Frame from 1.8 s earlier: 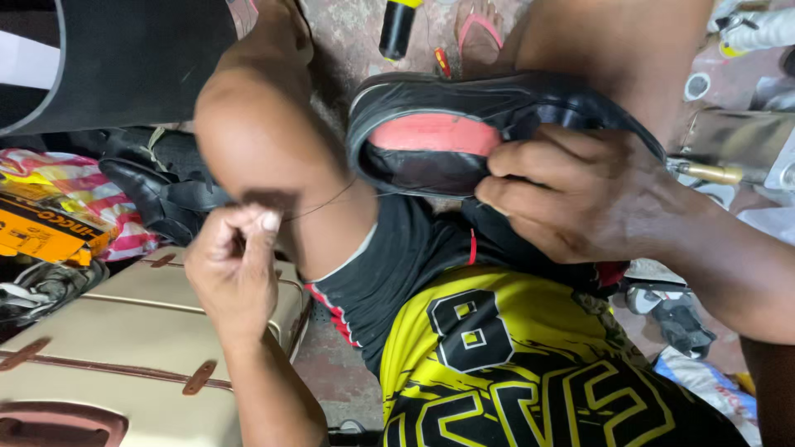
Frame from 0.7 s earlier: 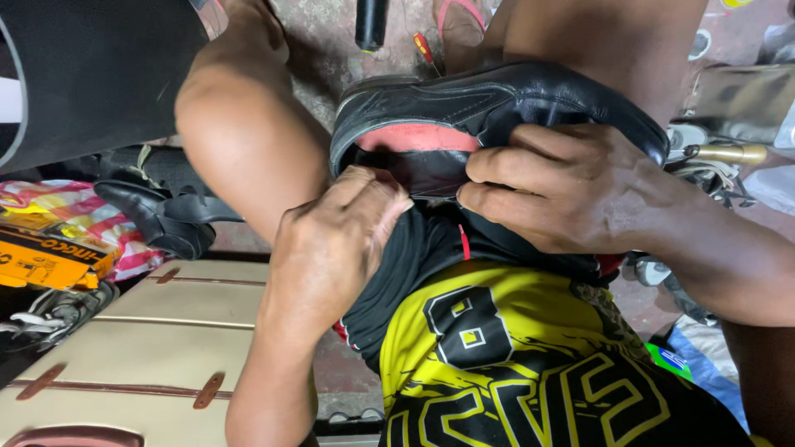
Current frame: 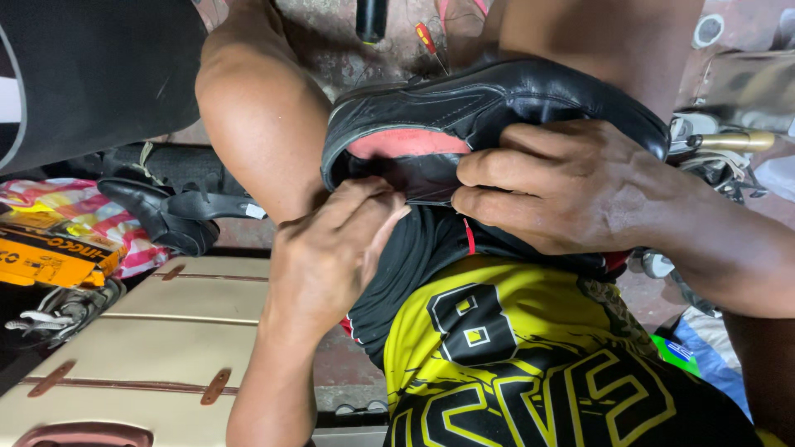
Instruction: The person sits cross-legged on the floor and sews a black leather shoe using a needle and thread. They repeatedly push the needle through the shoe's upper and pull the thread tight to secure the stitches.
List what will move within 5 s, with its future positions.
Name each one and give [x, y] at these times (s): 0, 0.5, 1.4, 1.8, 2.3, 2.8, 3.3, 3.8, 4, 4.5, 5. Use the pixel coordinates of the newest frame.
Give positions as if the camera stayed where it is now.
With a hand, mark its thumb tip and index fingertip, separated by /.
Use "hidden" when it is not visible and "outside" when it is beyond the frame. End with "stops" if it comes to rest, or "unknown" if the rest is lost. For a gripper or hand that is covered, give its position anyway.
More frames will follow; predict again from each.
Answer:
black leather shoe: [494, 124] [482, 128] [424, 156] [420, 155] [411, 158] [408, 160] [406, 161] [407, 167] [406, 162] [397, 169] [509, 138]
sewing awl with wooden handle: [733, 142] [733, 140] [681, 152] [634, 166] [598, 181] [583, 186] [592, 179] [600, 171] [623, 167] [693, 144] [690, 160]
black thread: [429, 202] [466, 207] [517, 214] [512, 216] [505, 224] [505, 224] [501, 223] [514, 220] [513, 216] [588, 172] [608, 165]
left hand: [397, 211]/[392, 193] [387, 237]/[389, 232] [418, 190]/[429, 148] [417, 182]/[430, 140] [421, 175]/[434, 137] [414, 175]/[427, 142] [408, 174]/[422, 144] [393, 184]/[404, 155] [390, 187]/[402, 160] [357, 202]/[367, 176] [623, 201]/[621, 175]
right hand: [499, 207]/[461, 197] [483, 223]/[444, 207] [641, 164]/[640, 105] [637, 178]/[631, 157] [618, 193]/[614, 173] [625, 207]/[598, 170] [612, 194]/[601, 163] [584, 197]/[594, 167] [580, 199]/[623, 168] [624, 174]/[718, 154] [632, 187]/[713, 171]

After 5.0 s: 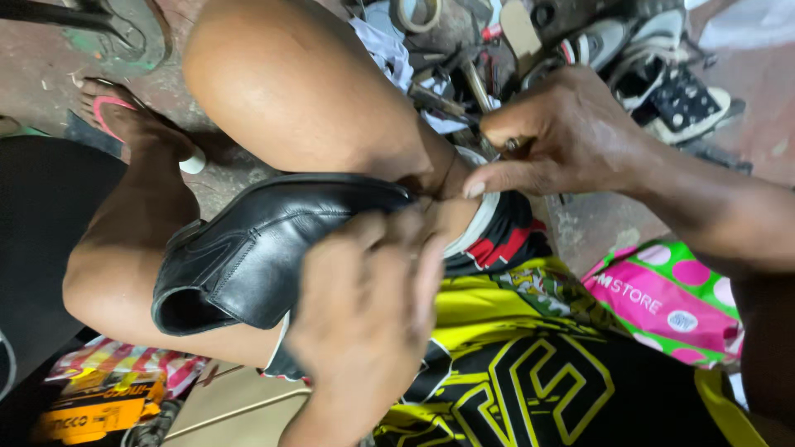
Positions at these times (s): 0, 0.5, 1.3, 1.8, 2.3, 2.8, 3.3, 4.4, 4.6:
black leather shoe: [283, 248] [295, 244] [288, 250] [278, 248] [262, 255] [263, 254] [271, 254] [281, 257] [283, 263]
sewing awl with wooden handle: [514, 145] [522, 148] [479, 176] [486, 174] [489, 178] [539, 151] hidden [488, 128] hidden
black thread: [447, 180] [465, 189] [438, 199] [437, 207] [431, 219] [487, 172] [481, 213] hidden hidden
left hand: [431, 238]/[406, 225] [451, 210]/[441, 193] [423, 203]/[413, 200] [408, 221]/[399, 202] [384, 207]/[379, 183] [432, 221]/[433, 153] [471, 238]/[414, 127] [372, 296]/[324, 280] [325, 320]/[273, 315]
right hand: [474, 193]/[543, 143] [477, 194]/[551, 144] [449, 212]/[481, 195] [459, 202]/[450, 193] [450, 213]/[428, 188] [531, 175]/[517, 191] [602, 68]/[599, 57] [494, 158]/[464, 117] [456, 212]/[438, 147]

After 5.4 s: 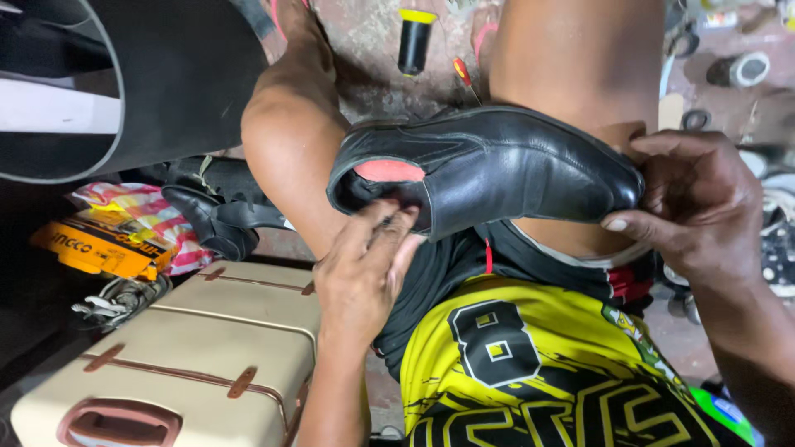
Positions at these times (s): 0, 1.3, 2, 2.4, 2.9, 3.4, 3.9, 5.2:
black leather shoe: [484, 169] [475, 173] [485, 176] [432, 192] [424, 189] [449, 187] [488, 177] [509, 185]
sewing awl with wooden handle: hidden hidden [655, 198] [660, 234] [645, 221] [612, 234] [658, 181] [688, 195]
black thread: [391, 211] hidden [291, 217] [534, 216] [407, 227] [258, 238] hidden [260, 198]
left hand: [419, 234]/[409, 206] [155, 231]/[163, 235] [413, 229]/[393, 226] [382, 210]/[360, 225] [372, 210]/[369, 202] [401, 227]/[407, 210] [389, 240]/[389, 221] [539, 247]/[531, 200]
right hand: [606, 217]/[642, 148] [574, 227]/[601, 165] [590, 227]/[622, 161] [602, 272]/[619, 157] [594, 235]/[594, 225] [560, 217]/[590, 220] [613, 182]/[622, 202] [681, 147]/[664, 164]

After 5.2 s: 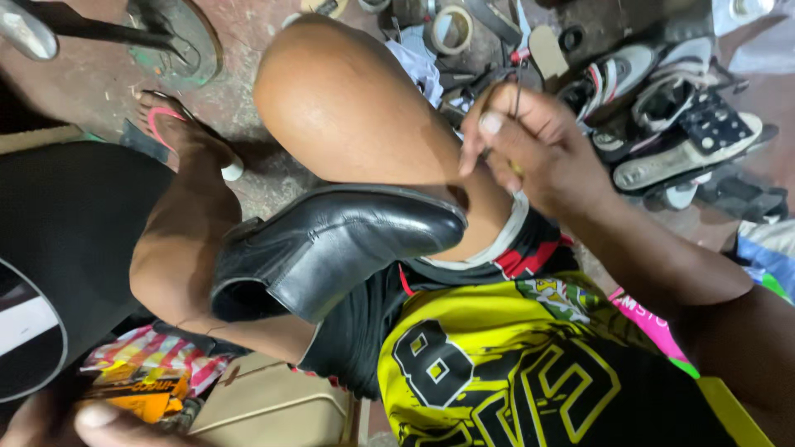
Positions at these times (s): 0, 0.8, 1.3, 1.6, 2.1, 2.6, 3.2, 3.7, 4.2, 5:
black leather shoe: [335, 246] [243, 401] outside [204, 443] [256, 312] [291, 240] [285, 239] [288, 243] [308, 246] [308, 246]
sewing awl with wooden handle: [515, 159] [495, 174] outside [361, 437] [464, 287] hidden hidden hidden [480, 224] [452, 225]
black thread: [196, 313] [186, 316] [180, 317] stops
left hand: [389, 285]/[365, 246] outside outside outside [392, 292]/[383, 282] [432, 209]/[419, 197] [431, 201]/[419, 188] [428, 196]/[416, 183] [202, 310]/[224, 302] [297, 312]/[299, 233]
right hand: [488, 120]/[482, 141] [481, 143]/[462, 156] [362, 437]/outside [381, 419]/[309, 437] [486, 288]/[433, 283] [485, 228]/[445, 214] [457, 226]/[444, 219] [458, 211]/[464, 229] [479, 230]/[451, 223] [493, 215]/[444, 216]

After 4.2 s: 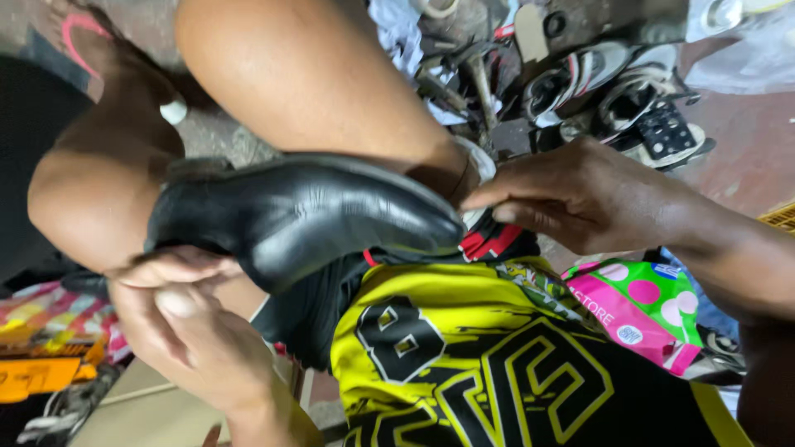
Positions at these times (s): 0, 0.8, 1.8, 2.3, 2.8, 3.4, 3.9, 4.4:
black leather shoe: [304, 217] [300, 217] [277, 214] [322, 175] [322, 175] [322, 175] [322, 175] [292, 191]
sewing awl with wooden handle: [503, 209] [469, 207] [490, 153] [502, 122] [550, 83] [545, 94] [541, 106] [505, 118]
black thread: [139, 288] [139, 288] [139, 288] [241, 272] [201, 305] [201, 305] [288, 281] [430, 209]
left hand: [179, 288]/[203, 277] [283, 290]/[289, 201] [290, 273]/[291, 227] [226, 295]/[206, 295] [261, 294]/[222, 295] [205, 323]/[153, 328] [275, 306]/[263, 307] [223, 248]/[234, 241]
right hand: [500, 216]/[470, 205] [515, 200]/[464, 197] [469, 155]/[431, 152] [491, 133]/[457, 137] [530, 98]/[505, 100] [532, 103]/[508, 107] [528, 112]/[500, 108] [485, 138]/[461, 131]

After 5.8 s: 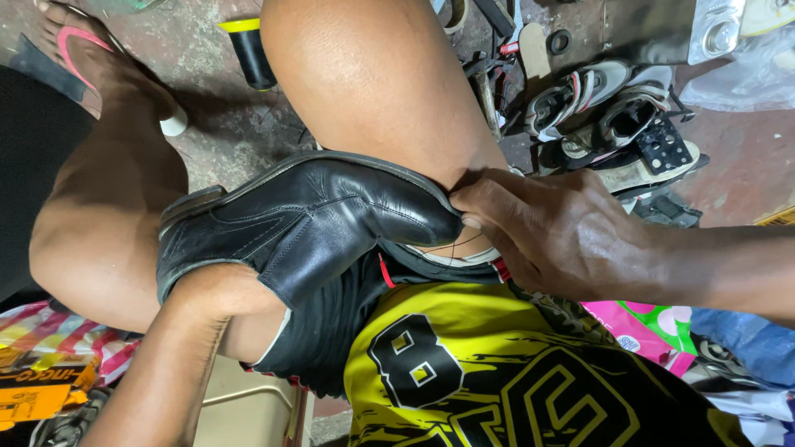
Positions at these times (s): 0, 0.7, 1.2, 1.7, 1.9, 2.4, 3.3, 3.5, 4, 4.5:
sewing awl with wooden handle: hidden hidden [515, 183] [561, 130] [575, 149] [582, 155] [503, 189] [546, 233] [510, 199] [536, 192]
black thread: [452, 251] [457, 254] [467, 242] [488, 202] [489, 211] [517, 197] [471, 241] [488, 245] [476, 242] [488, 219]
left hand: [321, 270]/[327, 264] [300, 260]/[312, 250] [293, 248]/[308, 234] [283, 265]/[297, 244] [225, 306]/[215, 283] [532, 211]/[519, 192] [476, 192]/[463, 196] [484, 205]/[490, 169] [481, 201]/[495, 161] [475, 200]/[488, 162]
right hand: [493, 225]/[468, 196] [501, 212]/[490, 207] [495, 212]/[519, 174] [513, 178]/[587, 140] [536, 191]/[609, 155] [532, 197]/[609, 160] [505, 210]/[518, 215] [540, 263]/[521, 285] [510, 217]/[508, 227] [532, 210]/[522, 230]

